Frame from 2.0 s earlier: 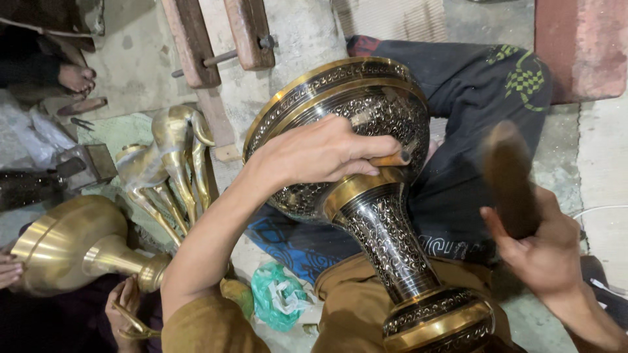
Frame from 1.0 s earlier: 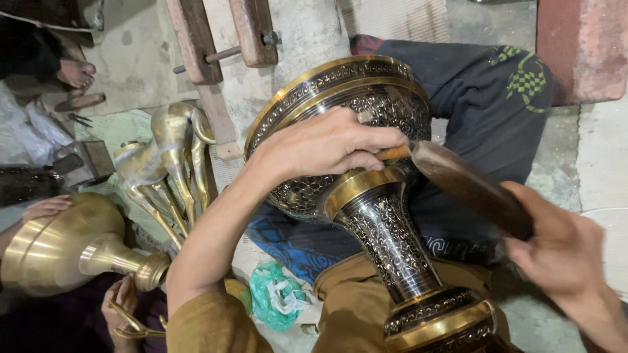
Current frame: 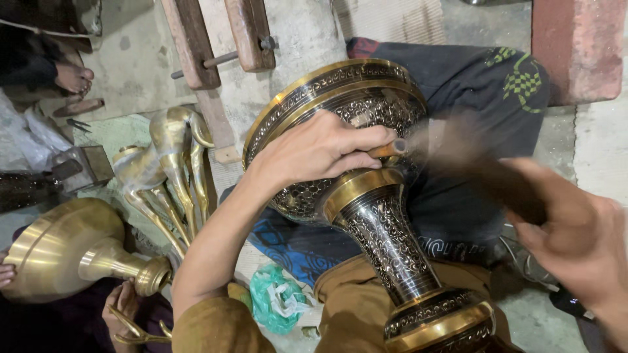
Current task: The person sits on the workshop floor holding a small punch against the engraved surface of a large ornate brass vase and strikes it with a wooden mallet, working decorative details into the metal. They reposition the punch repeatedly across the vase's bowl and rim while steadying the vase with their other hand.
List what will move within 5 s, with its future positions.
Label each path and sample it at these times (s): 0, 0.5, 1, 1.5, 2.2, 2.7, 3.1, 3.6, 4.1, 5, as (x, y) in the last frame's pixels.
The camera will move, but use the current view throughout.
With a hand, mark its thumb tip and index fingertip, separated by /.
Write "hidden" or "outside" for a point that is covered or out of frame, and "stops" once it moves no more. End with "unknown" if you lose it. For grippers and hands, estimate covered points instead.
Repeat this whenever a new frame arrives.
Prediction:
small orange-handled metal punch: (386, 150) (390, 149) (391, 147) (390, 145) (387, 135) (373, 132) (374, 129) (375, 130) (379, 130) (377, 125)
flat dark wooden mallet: (488, 175) (533, 156) (489, 175) (476, 183) (581, 203) (462, 151) (479, 133) (484, 135) (523, 116) (494, 136)
left hand: (377, 166)/(393, 143) (381, 164)/(399, 142) (380, 165)/(399, 145) (382, 163)/(403, 135) (378, 159)/(395, 123) (373, 154)/(376, 121) (375, 152)/(377, 123) (375, 152)/(378, 121) (377, 154)/(383, 121) (377, 146)/(384, 109)
right hand: (511, 219)/(511, 168) (513, 200)/(531, 171) (522, 221)/(516, 170) (510, 228)/(509, 176) (535, 197)/(556, 174) (490, 195)/(489, 136) (539, 175)/(530, 123) (540, 179)/(525, 121) (537, 168)/(546, 101) (563, 176)/(541, 123)

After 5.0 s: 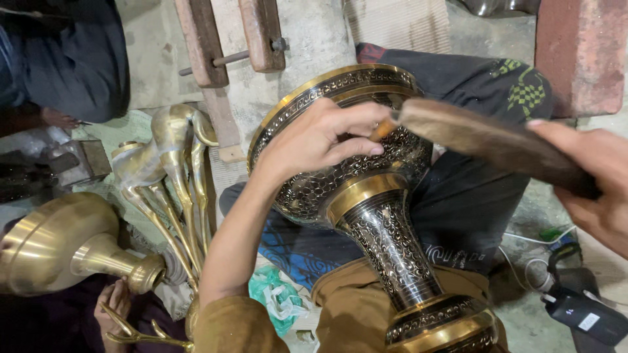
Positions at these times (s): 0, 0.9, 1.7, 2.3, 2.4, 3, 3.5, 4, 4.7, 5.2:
small orange-handled metal punch: (383, 129) (351, 123) (354, 128) (355, 123) (355, 129) (343, 116) (361, 139) (360, 146) (363, 142) (364, 138)
flat dark wooden mallet: (496, 145) (495, 92) (461, 100) (470, 98) (451, 111) (576, 45) (456, 132) (464, 131) (472, 126) (491, 111)
left hand: (382, 151)/(390, 114) (366, 139)/(351, 110) (367, 142)/(348, 128) (364, 142)/(355, 112) (367, 141)/(352, 125) (358, 133)/(342, 100) (366, 155)/(361, 125) (370, 156)/(357, 136) (369, 155)/(368, 127) (368, 155)/(370, 127)
right hand: (562, 186)/(542, 134) (533, 139)/(517, 80) (557, 125)/(510, 72) (554, 128)/(507, 69) (562, 123)/(501, 73) (553, 108)/(508, 48) (545, 157)/(506, 113) (575, 147)/(526, 98) (567, 157)/(522, 101) (549, 157)/(529, 88)

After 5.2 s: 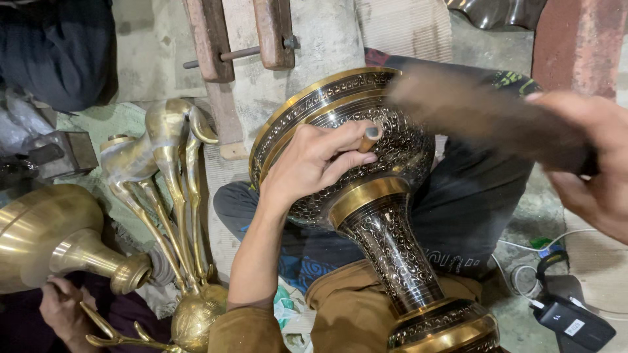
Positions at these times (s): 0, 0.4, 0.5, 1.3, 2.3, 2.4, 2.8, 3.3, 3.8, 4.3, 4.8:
small orange-handled metal punch: (368, 141) (368, 140) (367, 141) (346, 165) hidden hidden hidden hidden hidden hidden (363, 162)
flat dark wooden mallet: (493, 120) (479, 129) (465, 135) (454, 138) (417, 168) (424, 171) (431, 167) (451, 171) (436, 165) (474, 160) (451, 148)
left hand: (371, 158)/(375, 130) (372, 157)/(377, 130) (372, 156)/(375, 124) (363, 168)/(351, 158) (344, 178)/(343, 167) (346, 181)/(345, 170) (345, 178)/(348, 159) (345, 183)/(346, 156) (344, 181)/(351, 160) (341, 171)/(340, 152) (364, 176)/(370, 156)
right hand: (546, 167)/(531, 99) (551, 158)/(528, 100) (562, 163)/(518, 112) (530, 176)/(495, 123) (545, 148)/(486, 125) (542, 149)/(485, 126) (550, 150)/(497, 125) (539, 171)/(500, 128) (554, 158)/(501, 126) (547, 166)/(499, 118) (530, 194)/(498, 135)

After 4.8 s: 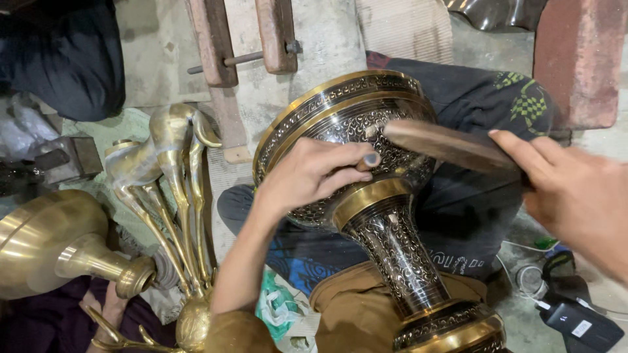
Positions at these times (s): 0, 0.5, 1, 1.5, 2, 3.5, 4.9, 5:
small orange-handled metal punch: (366, 164) (371, 167) (377, 167) (377, 167) (382, 164) (343, 142) hidden hidden
flat dark wooden mallet: (453, 149) (463, 172) (519, 166) (469, 175) (528, 167) (481, 165) (401, 147) (406, 148)
left hand: (367, 177)/(372, 158) (370, 178)/(379, 156) (368, 180)/(381, 160) (371, 179)/(386, 160) (372, 179)/(391, 158) (361, 151)/(356, 125) (343, 166)/(334, 164) (343, 166)/(335, 161)
right hand: (533, 194)/(500, 136) (523, 203)/(510, 146) (528, 208)/(529, 153) (537, 210)/(518, 166) (520, 187)/(548, 142) (524, 200)/(515, 151) (541, 128)/(461, 96) (530, 134)/(459, 103)

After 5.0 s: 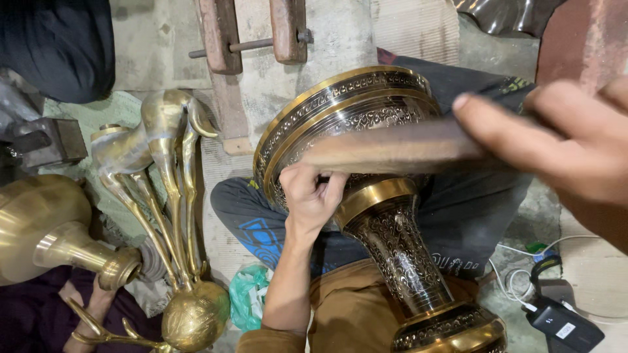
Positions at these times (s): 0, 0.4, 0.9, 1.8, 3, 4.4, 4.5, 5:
small orange-handled metal punch: hidden hidden hidden (338, 157) (405, 140) (410, 139) (407, 138) (405, 128)
flat dark wooden mallet: (412, 148) (427, 138) (411, 133) (432, 114) (498, 164) (579, 144) (494, 169) (583, 211)
left hand: (345, 163)/(337, 158) (344, 160)/(341, 150) (344, 160)/(339, 161) (352, 159)/(346, 154) (390, 159)/(418, 125) (394, 156)/(430, 125) (394, 155)/(429, 124) (394, 154)/(419, 115)
right hand: (537, 140)/(471, 105) (533, 134)/(479, 96) (536, 126)/(472, 94) (532, 124)/(491, 70) (528, 193)/(533, 151) (524, 197)/(538, 168) (529, 203)/(528, 165) (551, 193)/(563, 182)

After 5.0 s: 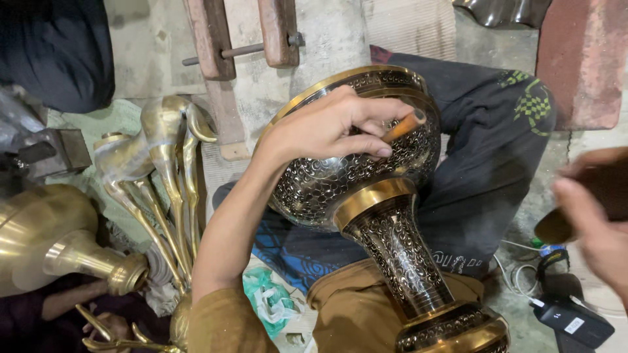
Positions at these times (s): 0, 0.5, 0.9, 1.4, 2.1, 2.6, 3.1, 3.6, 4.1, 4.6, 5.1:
small orange-handled metal punch: (402, 127) (341, 129) (339, 130) hidden hidden (326, 127) (324, 127) (309, 112) (325, 98) (331, 81) (331, 75)
flat dark wooden mallet: (589, 204) (471, 145) (484, 82) (436, 110) (441, 105) (447, 91) (437, 92) (412, 113) (415, 89) (431, 92) (452, 199)
left hand: (391, 154)/(416, 113) (362, 137)/(341, 108) (358, 138)/(336, 114) (356, 139)/(333, 143) (360, 137)/(345, 131) (346, 133)/(324, 110) (347, 133)/(323, 113) (337, 123)/(322, 106) (352, 111)/(337, 94) (358, 99)/(343, 71) (356, 93)/(340, 72)
right hand: (555, 187)/(567, 176) (509, 191)/(499, 132) (526, 126)/(497, 63) (524, 103)/(482, 65) (530, 100)/(485, 58) (543, 87)/(497, 49) (539, 98)/(488, 53) (428, 163)/(434, 115) (417, 157)/(443, 104) (429, 164)/(466, 120) (493, 256)/(459, 223)

